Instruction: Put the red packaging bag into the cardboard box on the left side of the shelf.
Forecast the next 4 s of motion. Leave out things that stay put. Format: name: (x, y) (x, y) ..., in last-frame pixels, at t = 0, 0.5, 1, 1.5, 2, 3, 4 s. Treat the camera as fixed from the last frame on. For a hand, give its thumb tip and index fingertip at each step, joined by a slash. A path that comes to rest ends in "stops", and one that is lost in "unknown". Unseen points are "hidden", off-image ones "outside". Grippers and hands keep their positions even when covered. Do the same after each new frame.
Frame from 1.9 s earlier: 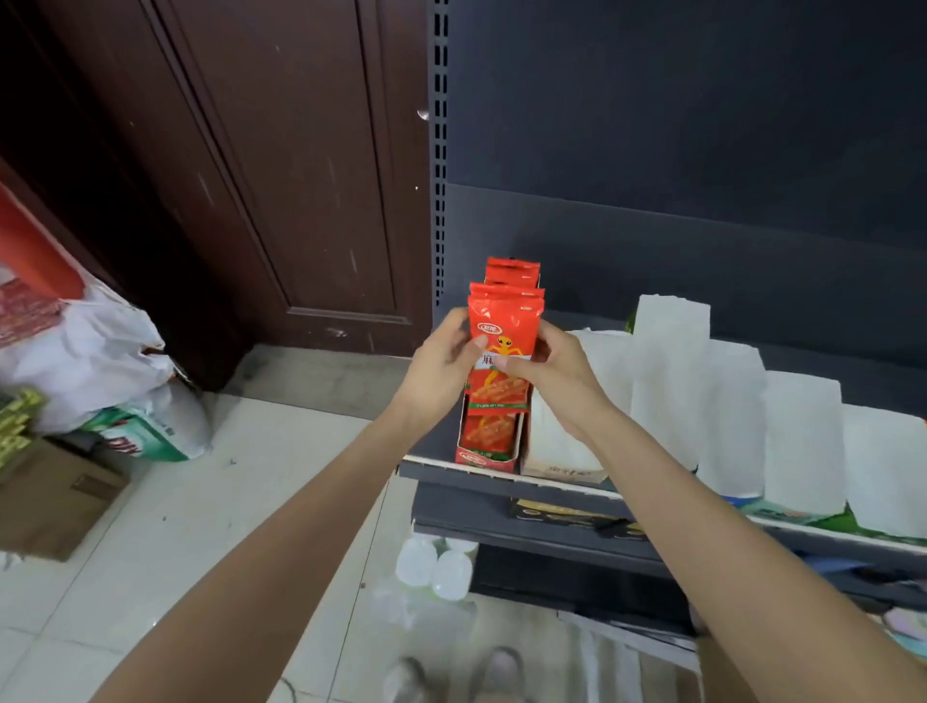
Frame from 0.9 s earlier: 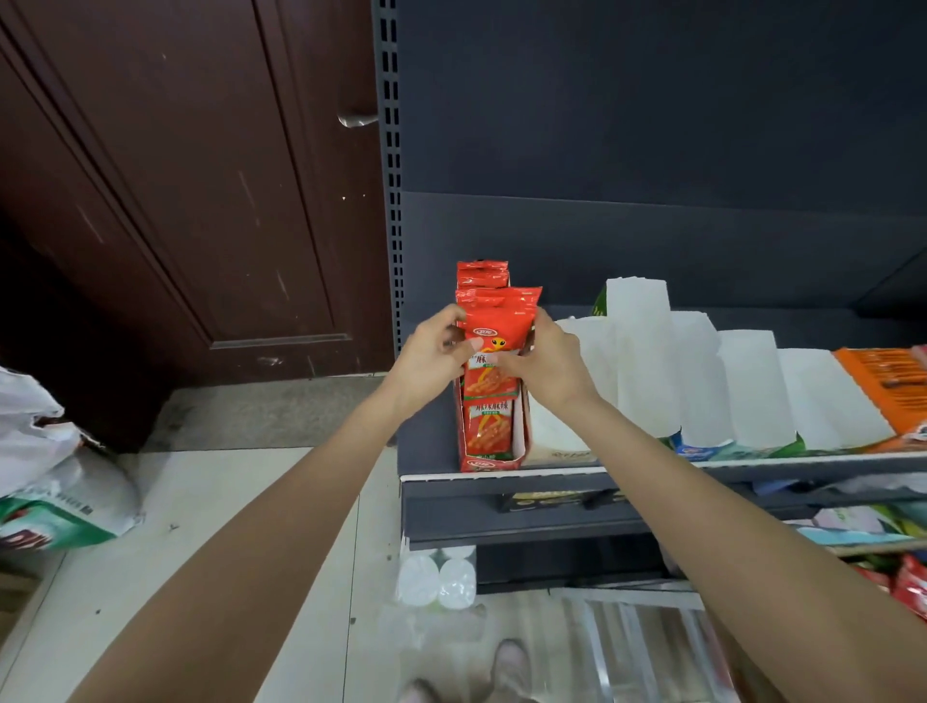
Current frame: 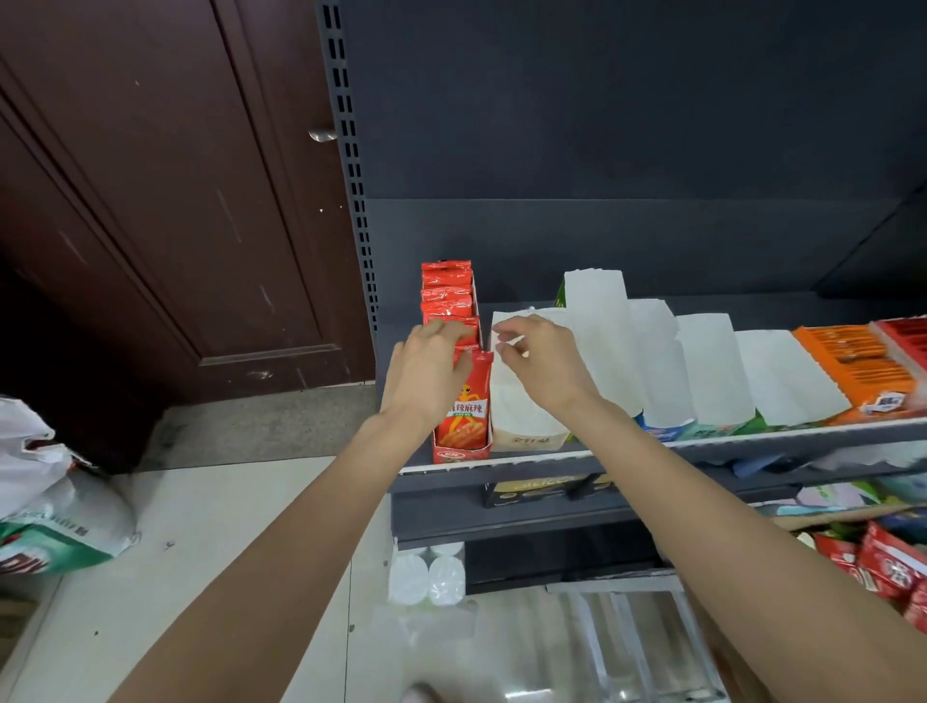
red snack packets: hidden outside outside outside outside (520, 400) (468, 415)
left hand: (468, 345)/(469, 323) (772, 487)/(762, 477) (875, 628)/(834, 587) (879, 591)/(839, 567) outside (494, 430)/(479, 407) (455, 400)/(441, 361)
right hand: (496, 340)/(491, 324) (813, 515)/(789, 506) outside outside outside/(909, 566) (507, 412)/(508, 384) (470, 401)/(464, 368)

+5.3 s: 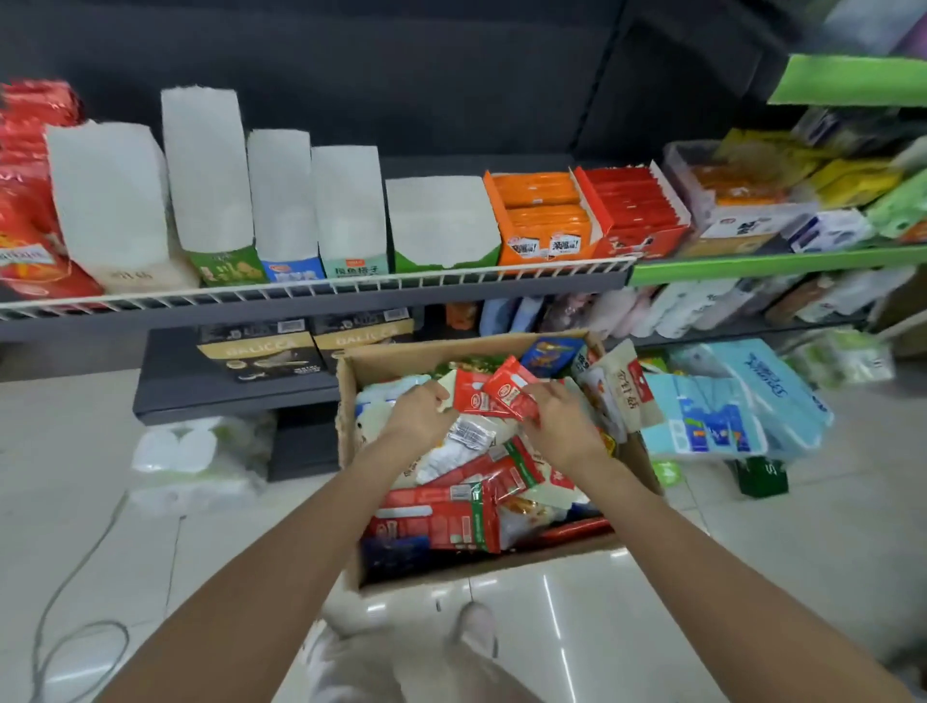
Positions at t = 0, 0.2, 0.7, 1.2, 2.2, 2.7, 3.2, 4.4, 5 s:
red snack packets: (507, 391) (510, 394) (511, 359) (258, 337) outside (11, 244) outside stops
red snack packets: (435, 517) (435, 517) (435, 517) (435, 517) hidden hidden hidden (462, 510) (438, 443)
left hand: (453, 409)/(446, 397) (460, 401)/(444, 399) (442, 353)/(461, 367) (153, 269)/(178, 287) outside outside outside (467, 455)/(449, 472) (438, 414)/(434, 409)
right hand: (526, 418)/(523, 387) (526, 424)/(529, 379) (523, 359)/(503, 339) (231, 337)/(243, 299) outside outside outside (509, 477)/(505, 438) (477, 454)/(469, 415)

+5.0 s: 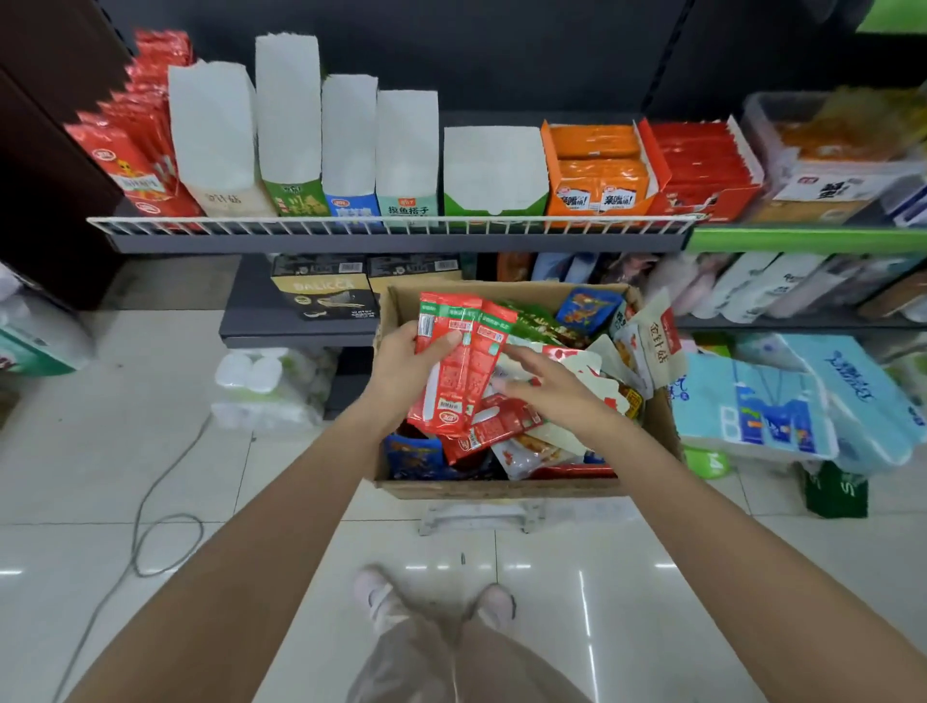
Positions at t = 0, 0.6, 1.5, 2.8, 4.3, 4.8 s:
red snack packets: (458, 365) (294, 266) outside outside outside outside
left hand: (458, 334)/(456, 332) (265, 238)/(354, 273) (58, 171)/(34, 141) (111, 85)/(135, 79) (101, 87)/(123, 81) (95, 84)/(118, 80)
right hand: (490, 377)/(490, 345) (363, 298)/(336, 260) (46, 122)/(83, 124) outside (102, 27)/(105, 23) (124, 47)/(125, 24)

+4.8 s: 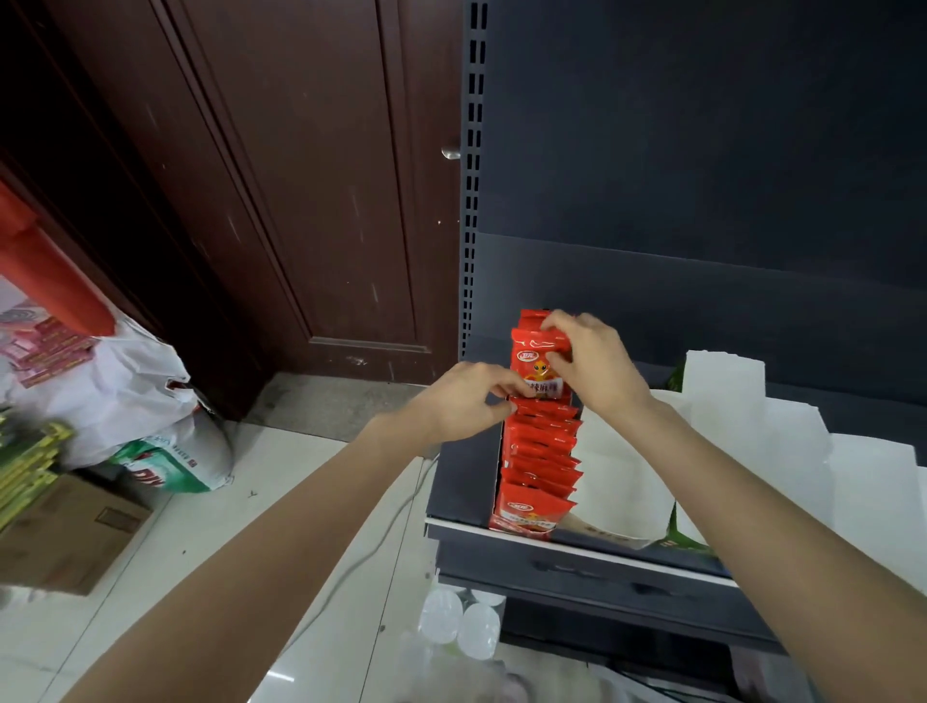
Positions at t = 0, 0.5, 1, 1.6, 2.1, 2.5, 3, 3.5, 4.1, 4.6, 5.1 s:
red snack packets: hidden hidden hidden outside outside outside outside outside (654, 542) (642, 331) (578, 326)
left hand: (517, 403)/(533, 391) (516, 384)/(529, 369) (639, 460)/(644, 448) outside outside outside outside outside (634, 531)/(630, 473) (549, 391)/(537, 373) (542, 420)/(547, 399)
right hand: (542, 351)/(542, 322) (548, 363)/(548, 360) (710, 473)/(681, 446) outside outside outside outside outside (646, 553)/(625, 496) (620, 331)/(623, 319) (559, 341)/(563, 319)

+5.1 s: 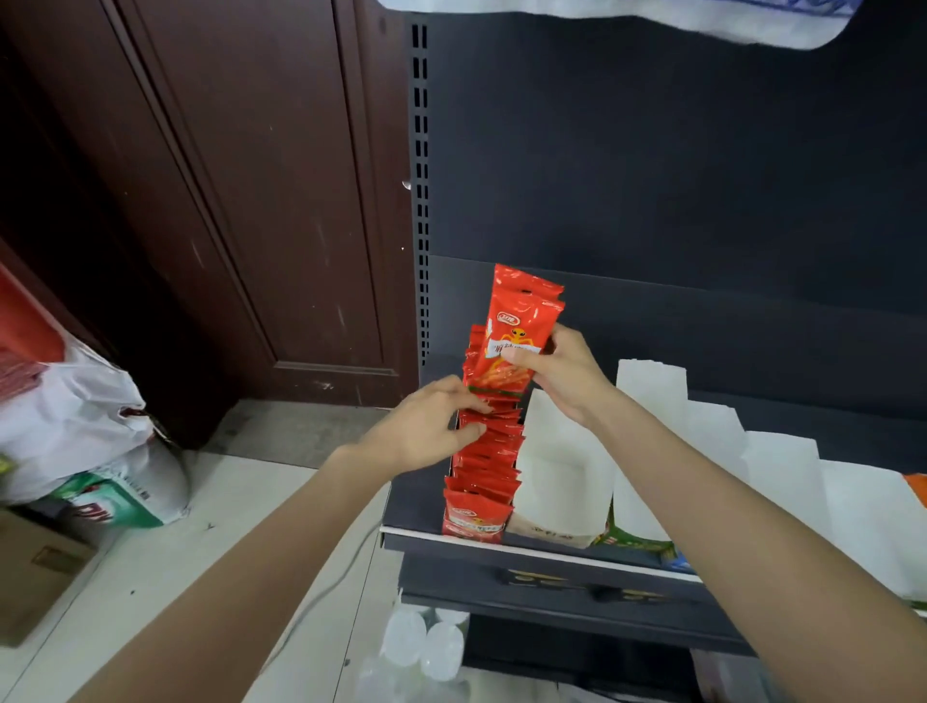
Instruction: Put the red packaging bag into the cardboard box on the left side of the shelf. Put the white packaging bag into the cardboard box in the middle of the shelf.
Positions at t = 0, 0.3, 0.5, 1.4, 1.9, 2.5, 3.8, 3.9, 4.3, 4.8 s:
red snack packets: (516, 336) (494, 367) (473, 377) (489, 386) hidden hidden hidden hidden hidden hidden
left hand: (486, 423)/(492, 405) (476, 425)/(486, 402) (478, 428)/(486, 401) (476, 422)/(484, 394) (475, 377)/(483, 360) outside/(808, 702) outside outside outside (872, 674)/outside
right hand: (500, 350)/(503, 331) (484, 386)/(484, 361) (479, 380)/(483, 351) (486, 387)/(500, 384) (515, 378)/(505, 380) outside outside outside outside outside

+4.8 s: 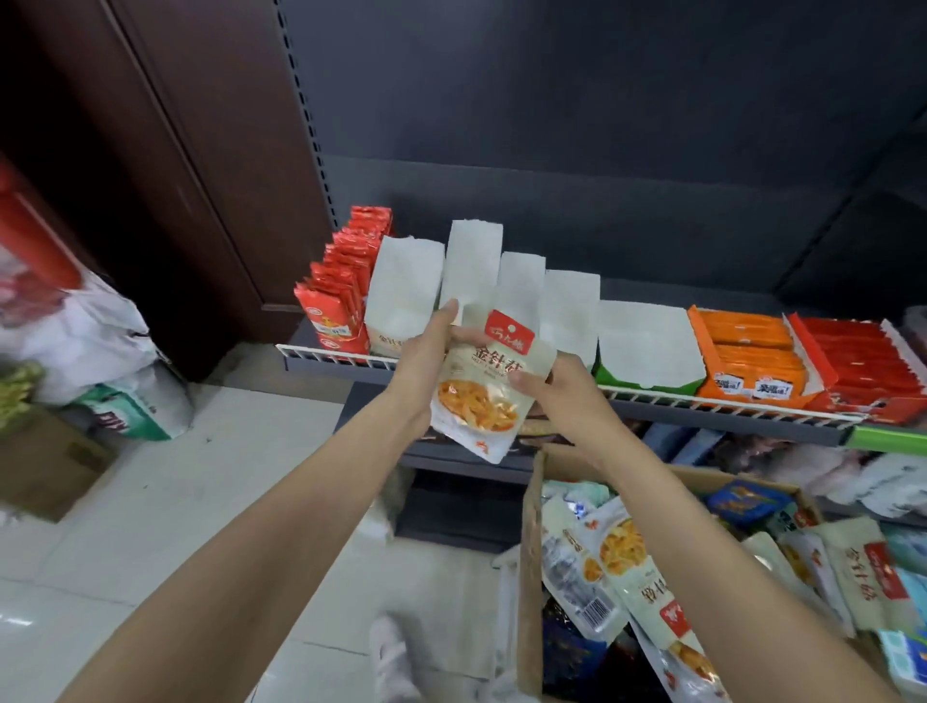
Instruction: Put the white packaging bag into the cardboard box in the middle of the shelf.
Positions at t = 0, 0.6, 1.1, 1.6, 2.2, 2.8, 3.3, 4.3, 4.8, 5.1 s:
white snack pouches with red label: (490, 384) (413, 223) (408, 268) (403, 281) stops
white snack pouches with red label: (645, 573) (645, 573) (645, 573) (645, 573) (645, 573) (645, 573) (628, 554) (638, 480) (567, 364) (479, 289)
left hand: (460, 306)/(488, 339) (364, 229)/(379, 209) (375, 234)/(393, 244) (384, 231)/(398, 247) (394, 238)/(407, 222) (540, 384)/(548, 371) (573, 547)/(565, 496) (614, 437)/(604, 449) (544, 333)/(557, 306) (453, 266)/(444, 272)
right hand: (505, 370)/(497, 356) (432, 220)/(426, 211) (426, 249)/(426, 247) (419, 245)/(422, 238) (419, 247)/(423, 231) (585, 408)/(580, 400) (644, 608)/(676, 534) (665, 438)/(671, 452) (586, 316)/(570, 326) (468, 243)/(473, 250)

